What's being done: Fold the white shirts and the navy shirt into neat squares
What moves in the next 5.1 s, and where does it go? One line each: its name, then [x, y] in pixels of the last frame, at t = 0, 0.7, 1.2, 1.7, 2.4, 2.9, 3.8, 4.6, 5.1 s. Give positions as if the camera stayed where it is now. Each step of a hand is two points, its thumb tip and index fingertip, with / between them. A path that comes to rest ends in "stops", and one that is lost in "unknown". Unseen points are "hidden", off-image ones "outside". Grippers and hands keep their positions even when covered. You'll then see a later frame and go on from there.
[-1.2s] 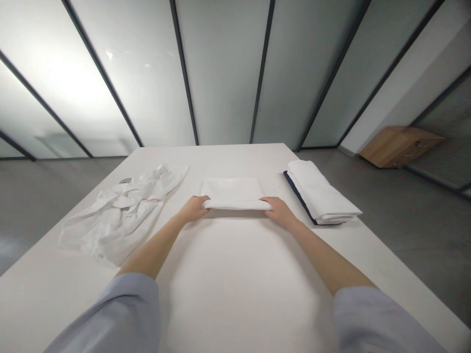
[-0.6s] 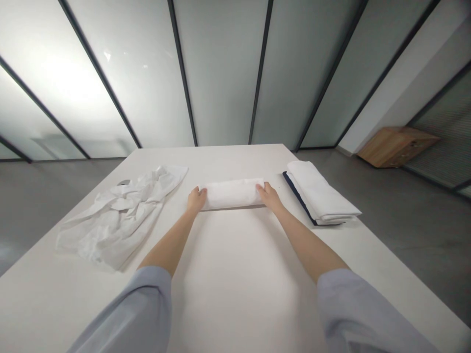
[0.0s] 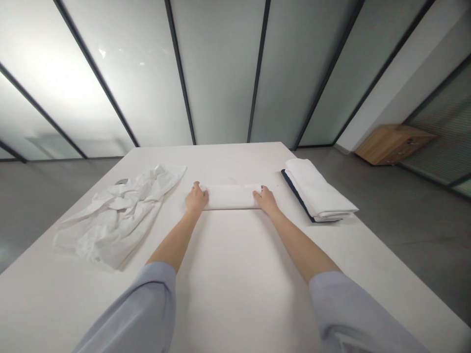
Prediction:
folded white shirt: [230, 196] [230, 197] [233, 198] [229, 199] [231, 198] [236, 202] [345, 128] [324, 178] [322, 182]
left hand: [205, 191]/[199, 183] [224, 196]/[219, 188] [218, 197]/[212, 187] [196, 189]/[197, 189] [203, 193]/[200, 192] [196, 189]/[198, 191] stops
right hand: [255, 192]/[259, 188] [236, 197]/[239, 187] [251, 195]/[254, 187] [254, 194]/[260, 193] [251, 192]/[252, 192] [259, 203]/[256, 199] [370, 134]/[373, 121] [339, 193]/[341, 187] [341, 201]/[347, 203]

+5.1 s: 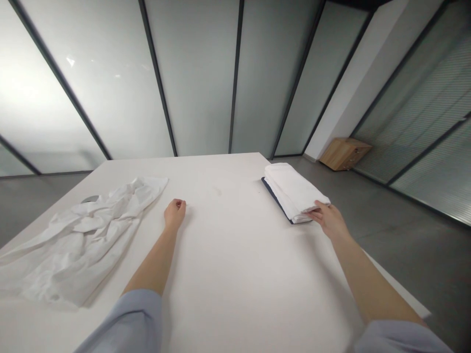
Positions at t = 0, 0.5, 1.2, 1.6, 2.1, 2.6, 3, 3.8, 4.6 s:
white long-sleeved button-up shirt: [83, 234] [83, 234] [83, 234] [83, 234] [83, 234] [83, 234] [99, 236] [191, 206] [194, 205]
left hand: [183, 202]/[184, 204] [183, 203]/[184, 204] [185, 204]/[185, 204] [190, 216]/[189, 210] [189, 216]/[189, 212] [163, 213]/[151, 204] [154, 215]/[147, 211] [205, 220]/[195, 203] [186, 215]/[187, 210]
right hand: [312, 202]/[317, 203] [312, 203]/[324, 200] [326, 200]/[321, 196] [236, 211]/[235, 213] [236, 211]/[234, 210] [236, 211]/[233, 211] [236, 211]/[233, 211] [235, 209]/[230, 209] [227, 213]/[228, 221]

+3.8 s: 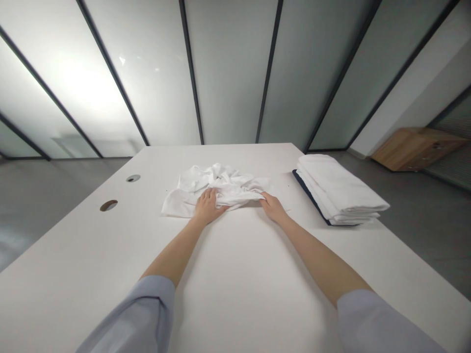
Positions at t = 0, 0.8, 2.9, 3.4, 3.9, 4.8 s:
white long-sleeved button-up shirt: [215, 191] [218, 190] [233, 208] [242, 215] [227, 225] [235, 228]
left hand: [228, 206]/[218, 189] [209, 200]/[210, 195] [208, 198]/[207, 193] [208, 192]/[207, 193] [224, 194]/[212, 197] [226, 217]/[219, 205]
right hand: [260, 199]/[254, 199] [250, 202]/[251, 211] [274, 196]/[277, 202] [264, 202]/[268, 193] [261, 221]/[269, 221] [252, 205]/[256, 204]

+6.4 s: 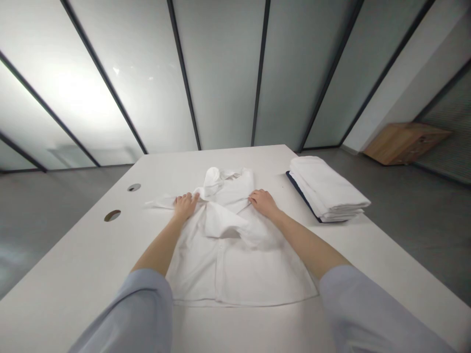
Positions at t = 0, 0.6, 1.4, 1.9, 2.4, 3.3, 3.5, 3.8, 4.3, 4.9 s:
white long-sleeved button-up shirt: [231, 233] [228, 228] [230, 228] [231, 227] [231, 227] [231, 227] [231, 227] [231, 226] [230, 228] [231, 251]
left hand: [197, 196]/[193, 198] [205, 199]/[203, 191] [197, 206]/[187, 199] [215, 209]/[209, 200] [228, 230]/[228, 214] [211, 214]/[201, 202] [210, 214]/[200, 203] [215, 210]/[205, 199] [224, 207]/[218, 198] [225, 202]/[222, 203]
right hand: [250, 199]/[249, 201] [245, 194]/[243, 185] [256, 198]/[254, 192] [245, 213]/[243, 204] [249, 215]/[250, 204] [263, 207]/[263, 199] [272, 202]/[276, 188] [269, 196]/[265, 190] [251, 202]/[252, 195] [249, 197]/[250, 198]

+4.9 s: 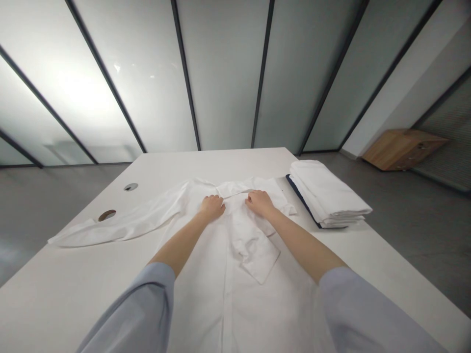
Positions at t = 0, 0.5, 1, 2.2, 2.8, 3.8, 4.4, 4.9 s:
white long-sleeved button-up shirt: [228, 255] [228, 248] [229, 242] [228, 237] [230, 232] stops
left hand: [223, 204]/[220, 205] [221, 189]/[221, 181] [232, 185]/[230, 177] [222, 192]/[216, 189] [227, 202]/[220, 193] [220, 194]/[226, 197] [209, 189]/[223, 199] [203, 225]/[204, 219]
right hand: [247, 200]/[248, 201] [244, 191]/[244, 184] [242, 186]/[242, 185] [248, 201]/[248, 197] [253, 201]/[255, 192] [255, 194]/[241, 199] [227, 237]/[221, 218] [253, 199]/[250, 203]

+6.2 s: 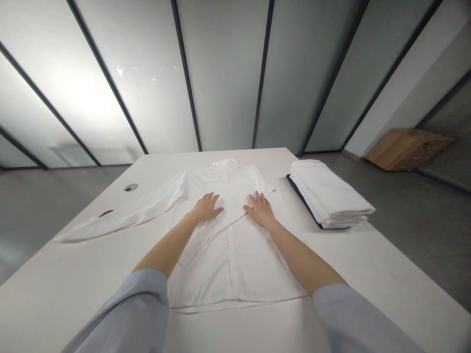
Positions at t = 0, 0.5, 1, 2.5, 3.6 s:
right hand: [246, 206]/[250, 196] [243, 211]/[249, 204] [247, 180]/[253, 173] [244, 209]/[248, 198] unknown

